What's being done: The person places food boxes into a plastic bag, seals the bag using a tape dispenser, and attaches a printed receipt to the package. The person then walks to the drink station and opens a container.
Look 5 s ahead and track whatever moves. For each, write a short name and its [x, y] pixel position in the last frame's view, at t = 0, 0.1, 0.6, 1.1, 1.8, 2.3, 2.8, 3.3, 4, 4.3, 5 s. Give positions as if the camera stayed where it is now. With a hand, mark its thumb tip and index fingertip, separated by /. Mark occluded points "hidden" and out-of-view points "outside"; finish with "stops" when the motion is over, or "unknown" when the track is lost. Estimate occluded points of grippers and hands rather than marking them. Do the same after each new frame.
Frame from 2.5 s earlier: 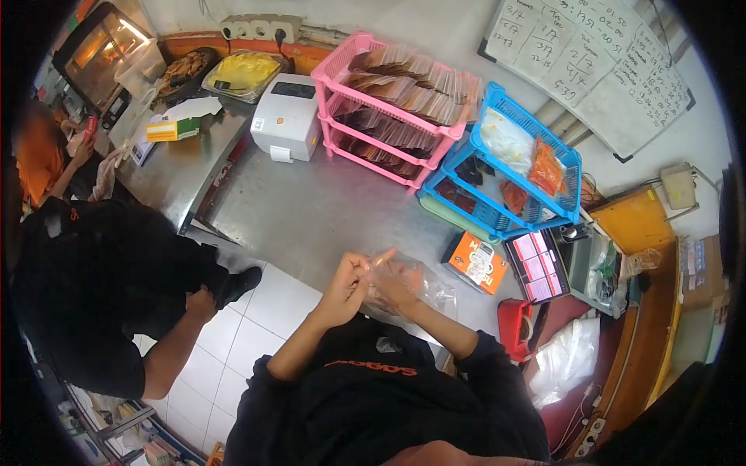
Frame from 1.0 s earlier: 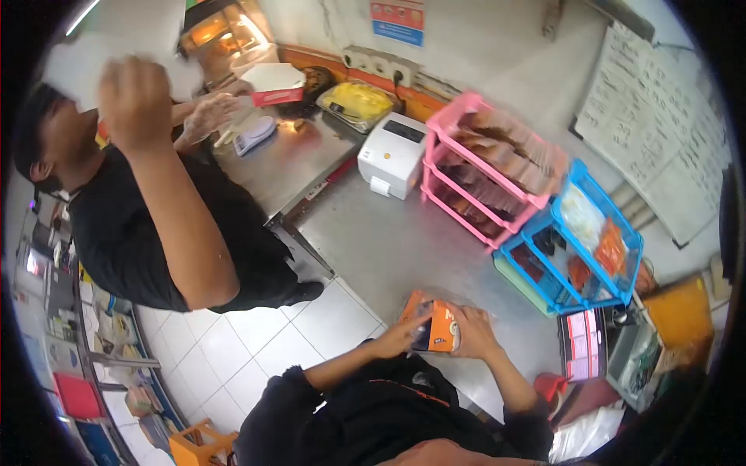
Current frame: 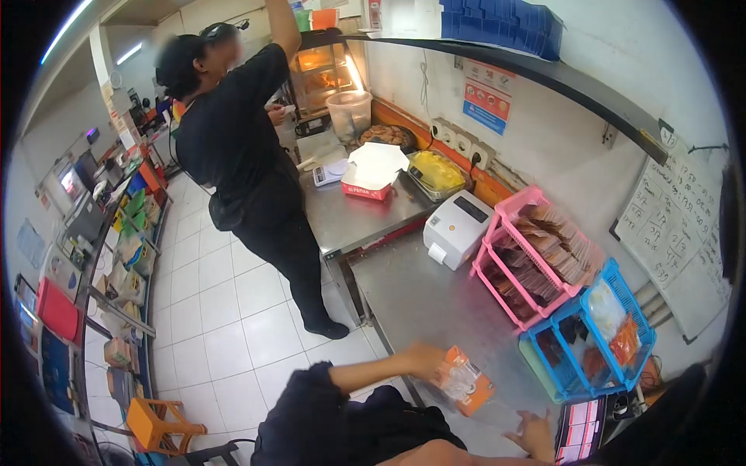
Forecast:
orange food box: [464, 380] [462, 382] [482, 375] [477, 385] [484, 410] [490, 411] [496, 428] [511, 455] [549, 426] [537, 429] [543, 431]
clear plastic bag: [466, 382] [467, 382] [487, 380] [470, 401] [477, 400] [472, 418] [470, 443] [485, 460] [521, 421] [508, 423] [517, 427]
left hand: [448, 372]/[448, 361] [445, 370]/[442, 364] [496, 410]/[504, 392] [461, 439]/[482, 424] [469, 412]/[483, 403] [479, 416]/[486, 411] [472, 436]/[477, 437] [496, 458]/[495, 452] [526, 417]/[524, 416] [518, 417]/[507, 417] [529, 425]/[513, 422]
right hand: [504, 435]/[520, 413] [515, 439]/[525, 427] [499, 413]/[501, 403] [461, 404]/[460, 400] [480, 412]/[487, 403] [500, 409]/[503, 407] [520, 407]/[518, 409] [508, 417]/[507, 413] [607, 450]/[608, 447] [597, 458]/[601, 457] outside

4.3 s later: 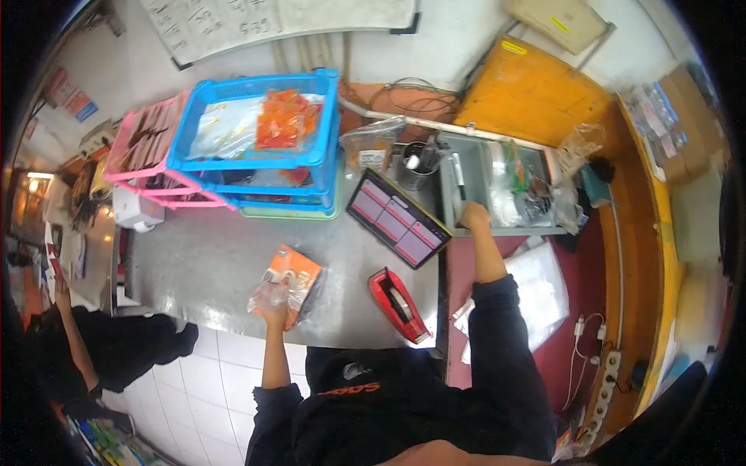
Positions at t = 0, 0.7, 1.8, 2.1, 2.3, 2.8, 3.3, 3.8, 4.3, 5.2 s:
orange food box: [288, 285] [291, 286] [291, 304] [294, 306] [294, 306] [291, 303] [291, 303] [292, 301] [289, 301] [293, 319]
clear plastic bag: [282, 292] [287, 293] [287, 302] [286, 310] [287, 314] [290, 316] [290, 317] [291, 316] [296, 313] [295, 319]
left hand: [281, 281]/[276, 288] [289, 282]/[278, 291] [284, 309]/[283, 301] [278, 314]/[274, 308] [279, 322]/[279, 313] [276, 321]/[280, 314] [275, 321]/[279, 315] [277, 321]/[280, 314] [276, 321]/[280, 315] [321, 336]/[317, 331]
right hand: [462, 222]/[469, 215] [472, 238]/[477, 234] [275, 320]/[284, 318] [274, 323]/[285, 323] [283, 324]/[290, 324] [292, 321]/[296, 317] [287, 320]/[287, 314] [285, 318]/[287, 313] [300, 311]/[304, 310] [320, 384]/[327, 386]

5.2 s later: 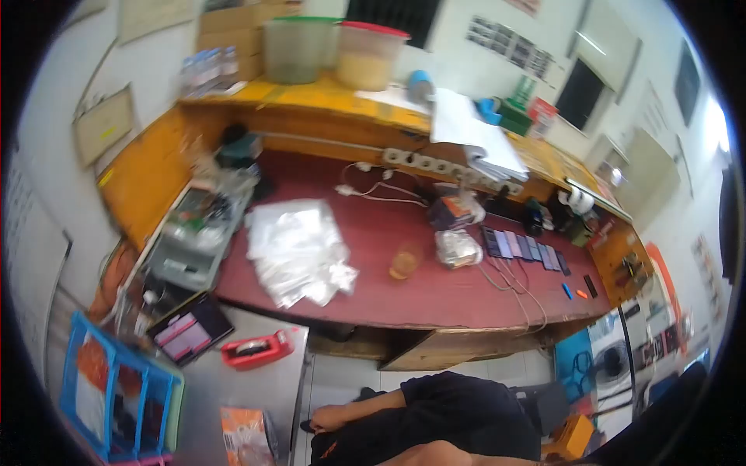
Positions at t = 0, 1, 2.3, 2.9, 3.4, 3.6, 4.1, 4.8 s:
orange food box: [247, 436] [479, 287] stops
clear plastic bag: [252, 436] [481, 287] stops
printed paper receipt: hidden [574, 195] [409, 312] [520, 269] [523, 274] [524, 275] [521, 272] [344, 432]
printed paper receipt: hidden [580, 203] [580, 203] [580, 203] [575, 203] [554, 221] [508, 265] [300, 416]
left hand: [254, 415]/[253, 418] [473, 282]/[468, 279] [389, 306]/[377, 294] [508, 269]/[506, 274] [517, 261]/[520, 261] [520, 269]/[524, 266] [522, 260]/[519, 255] [306, 424]/[295, 425]
right hand: [317, 430]/[322, 425] [570, 209]/[573, 210] [445, 327]/[437, 325] [535, 263]/[532, 259] [584, 203]/[585, 206] [570, 218]/[571, 219] [526, 271]/[529, 267] [282, 331]/[276, 325]

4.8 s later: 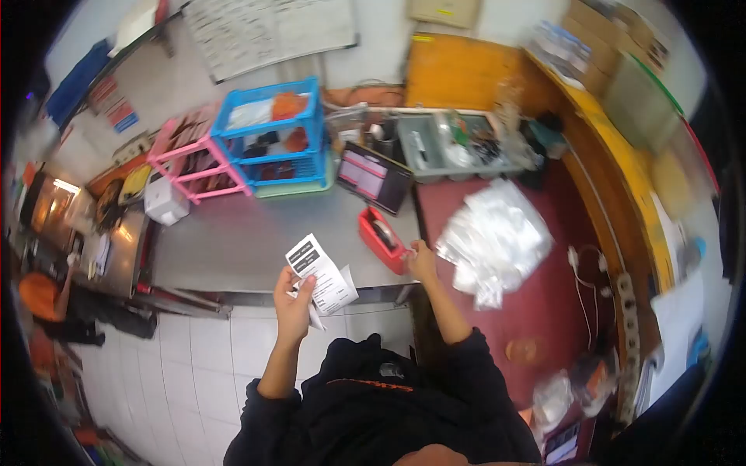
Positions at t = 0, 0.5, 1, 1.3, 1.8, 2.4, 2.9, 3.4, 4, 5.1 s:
orange food box: [530, 422] [530, 422] [530, 422] [530, 422] [530, 422] [530, 422] [530, 422] [530, 422] [558, 416] hidden
clear plastic bag: [512, 438] [512, 438] [512, 438] [512, 438] [512, 438] [512, 438] [512, 438] [512, 438] [562, 411] hidden
printed paper receipt: [312, 315] [274, 290] hidden hidden hidden hidden hidden hidden hidden hidden
printed paper receipt: [322, 274] [291, 260] [376, 274] [472, 410] [499, 454] [491, 456] [497, 452] [508, 450] [554, 430] hidden
left hand: [313, 277]/[310, 268] [275, 250]/[283, 245] [368, 287]/[367, 271] [467, 412]/[482, 412] [511, 459]/[516, 458] [506, 462]/[525, 451] [504, 462]/[522, 451] [499, 451]/[518, 454] [533, 447]/[549, 437] [222, 386]/[222, 386]
right hand: [410, 253]/[414, 246] [417, 264]/[417, 261] [436, 317]/[435, 316] [454, 422]/[451, 420] outside [516, 447]/[518, 449] [515, 458]/[507, 463] [502, 458]/[494, 458] [486, 465]/[479, 462] [448, 324]/[441, 314]

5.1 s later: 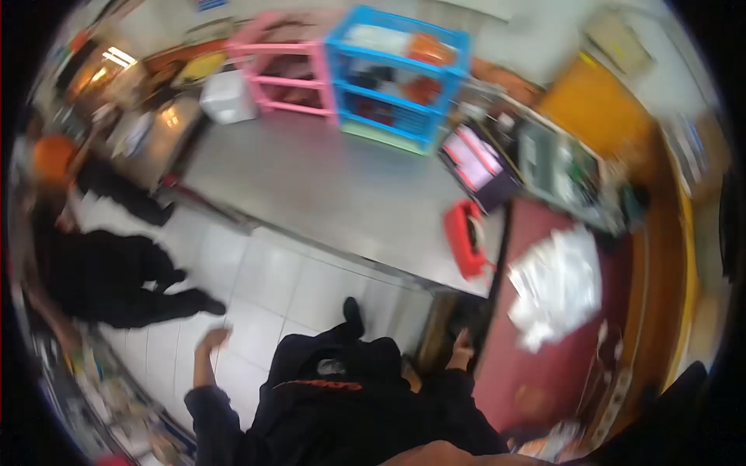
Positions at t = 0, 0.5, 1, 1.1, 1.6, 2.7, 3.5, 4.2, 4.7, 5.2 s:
right hand: [479, 342]/[476, 330] [368, 279]/[372, 282] [333, 314]/[341, 312] [318, 324]/[326, 321] [222, 386]/[228, 384] [157, 464]/[159, 463] unknown

